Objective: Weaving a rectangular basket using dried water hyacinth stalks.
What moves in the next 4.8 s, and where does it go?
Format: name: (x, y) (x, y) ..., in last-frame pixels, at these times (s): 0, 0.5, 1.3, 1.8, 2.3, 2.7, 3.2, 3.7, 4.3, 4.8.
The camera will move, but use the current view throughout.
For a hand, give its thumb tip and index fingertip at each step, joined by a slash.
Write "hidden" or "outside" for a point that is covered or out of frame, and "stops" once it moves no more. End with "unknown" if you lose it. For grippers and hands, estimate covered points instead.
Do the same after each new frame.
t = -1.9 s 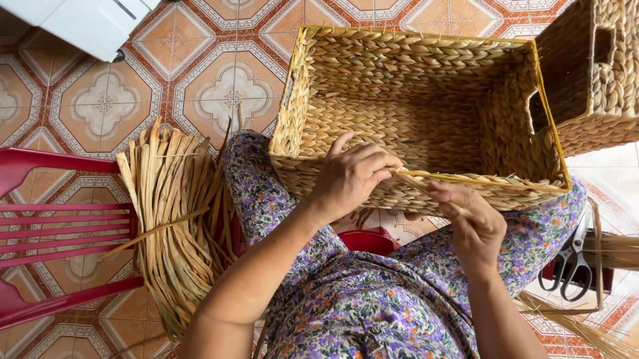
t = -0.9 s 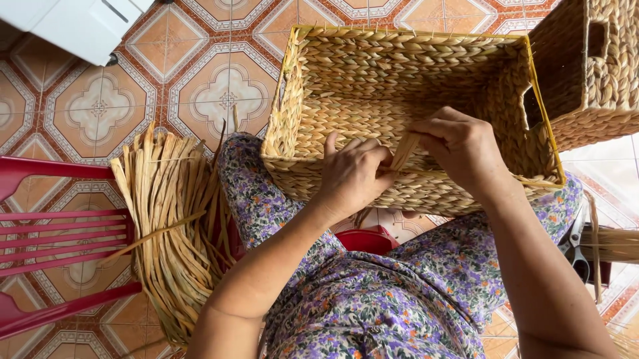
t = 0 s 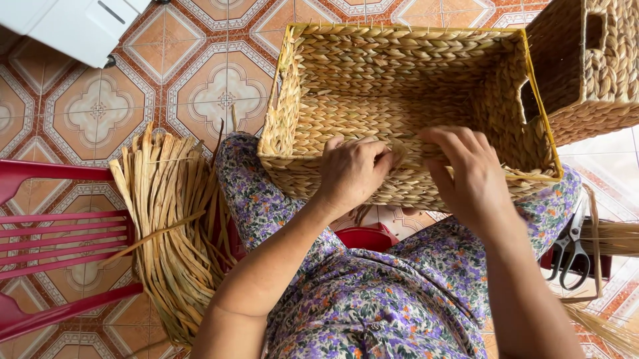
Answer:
short dried hyacinth stalk: (396, 155) (409, 172) (423, 148) (415, 156) (408, 159) (408, 162) (408, 163) (410, 159) (405, 166) (414, 166)
left hand: (396, 157)/(387, 159) (396, 165)/(388, 158) (409, 159)/(397, 162) (412, 177)/(401, 167) (404, 176)/(397, 154) (401, 176)/(398, 155) (401, 174)/(398, 157) (411, 169)/(400, 162) (401, 176)/(397, 158) (413, 159)/(401, 162)
right hand: (417, 171)/(415, 141) (419, 189)/(422, 186) (438, 138)/(429, 114) (428, 150)/(421, 138) (420, 153)/(418, 141) (418, 159)/(418, 149) (418, 158)/(417, 152) (422, 165)/(419, 159) (418, 167)/(415, 165) (415, 185)/(419, 175)

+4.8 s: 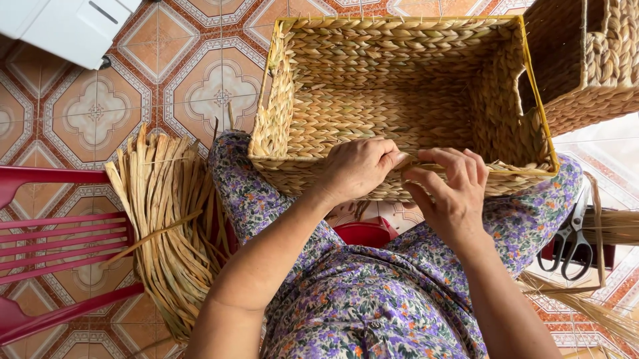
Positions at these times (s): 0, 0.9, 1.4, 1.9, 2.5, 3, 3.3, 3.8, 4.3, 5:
short dried hyacinth stalk: (405, 163) (407, 144) (412, 158) (410, 161) (417, 167) (415, 163) (416, 168) (413, 161) hidden hidden
left hand: (404, 156)/(392, 158) (403, 156)/(395, 160) (415, 174)/(407, 162) (414, 176)/(402, 167) (410, 168)/(408, 156) (408, 162)/(406, 149) (401, 173)/(410, 162) (410, 164)/(405, 164) (418, 169)/(414, 169) (414, 169)/(403, 172)
right hand: (405, 182)/(409, 172) (424, 135)/(423, 124) (426, 157)/(419, 146) (417, 155)/(415, 145) (429, 167)/(428, 155) (423, 177)/(421, 170) (415, 183)/(417, 177) (431, 153)/(437, 150) outside/(637, 223) (593, 264)/(601, 265)

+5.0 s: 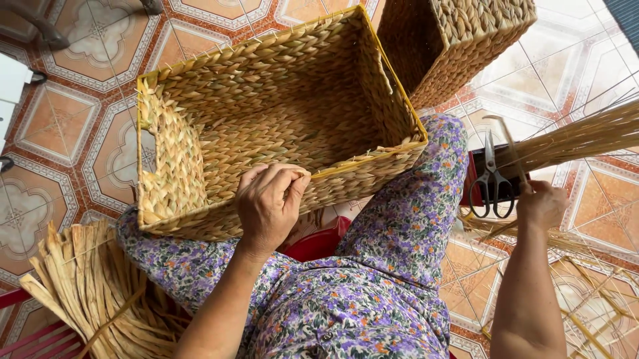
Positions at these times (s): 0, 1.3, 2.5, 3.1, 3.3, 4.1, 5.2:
long dried hyacinth stalk: (517, 163) (325, 230) (301, 194) (286, 192) (284, 194) (309, 195) (352, 126)
left hand: (309, 174)/(302, 179) (287, 202)/(301, 191) (305, 175)/(300, 172) (299, 180)/(307, 176) (312, 175)/(304, 177) (313, 169)/(311, 173) (317, 169)/(311, 166)
right hand: (524, 186)/(531, 185) (430, 244)/(421, 247) (361, 174)/(363, 172) (339, 175)/(340, 168) (333, 180)/(334, 170) (372, 187)/(376, 167) unknown

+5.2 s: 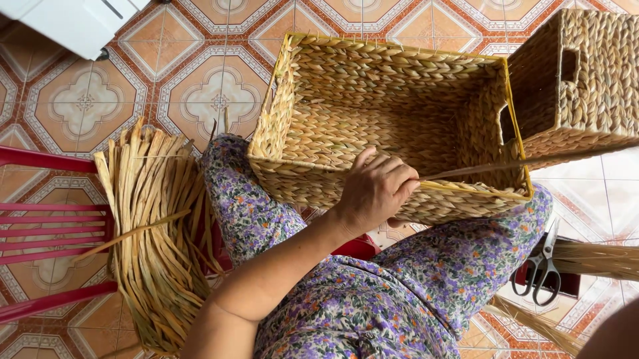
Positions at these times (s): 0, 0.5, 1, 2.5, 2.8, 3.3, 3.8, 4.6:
long dried hyacinth stalk: (529, 162) (526, 105) (528, 105) (451, 78) (438, 77) (438, 77) (447, 77) (457, 259)

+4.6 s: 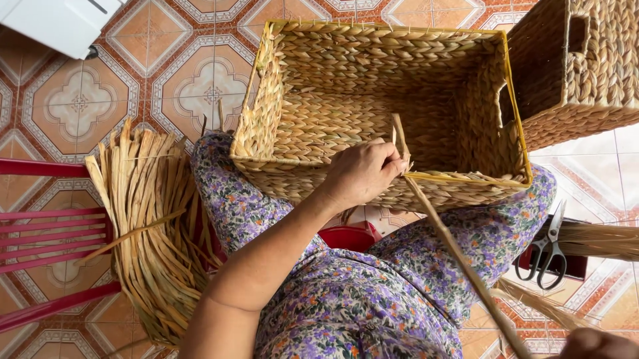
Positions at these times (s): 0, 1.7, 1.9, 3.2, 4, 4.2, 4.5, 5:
long dried hyacinth stalk: (454, 249) (503, 77) (509, 88) (438, 92) (402, 237) (400, 237) (440, 235) (458, 251)
left hand: (407, 165)/(394, 169) (417, 164)/(409, 169) (418, 167)/(415, 165) (414, 166)/(405, 170) (410, 163)/(403, 166) (408, 161)/(402, 165) (411, 159)/(400, 168) (409, 178)/(408, 171)

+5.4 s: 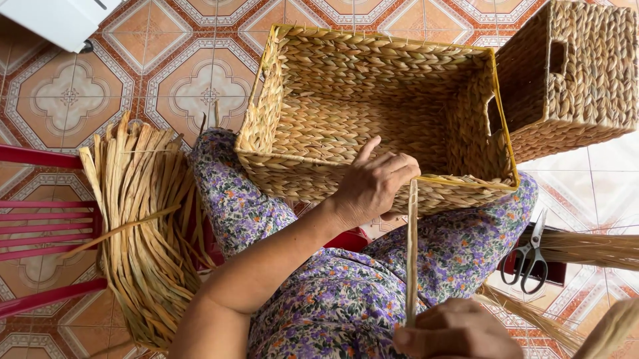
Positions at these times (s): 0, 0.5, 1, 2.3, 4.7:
long dried hyacinth stalk: (412, 254) (479, 82) (507, 86) (419, 89) (514, 101)
left hand: (400, 171)/(414, 170) (420, 166)/(404, 177) (423, 170)/(409, 173) (417, 170)/(402, 168) (424, 185)/(418, 175)
right hand: (418, 353)/(416, 340) (565, 171)/(557, 165) (618, 48)/(609, 50) (453, 145)/(458, 123) (632, 26)/(614, 32)

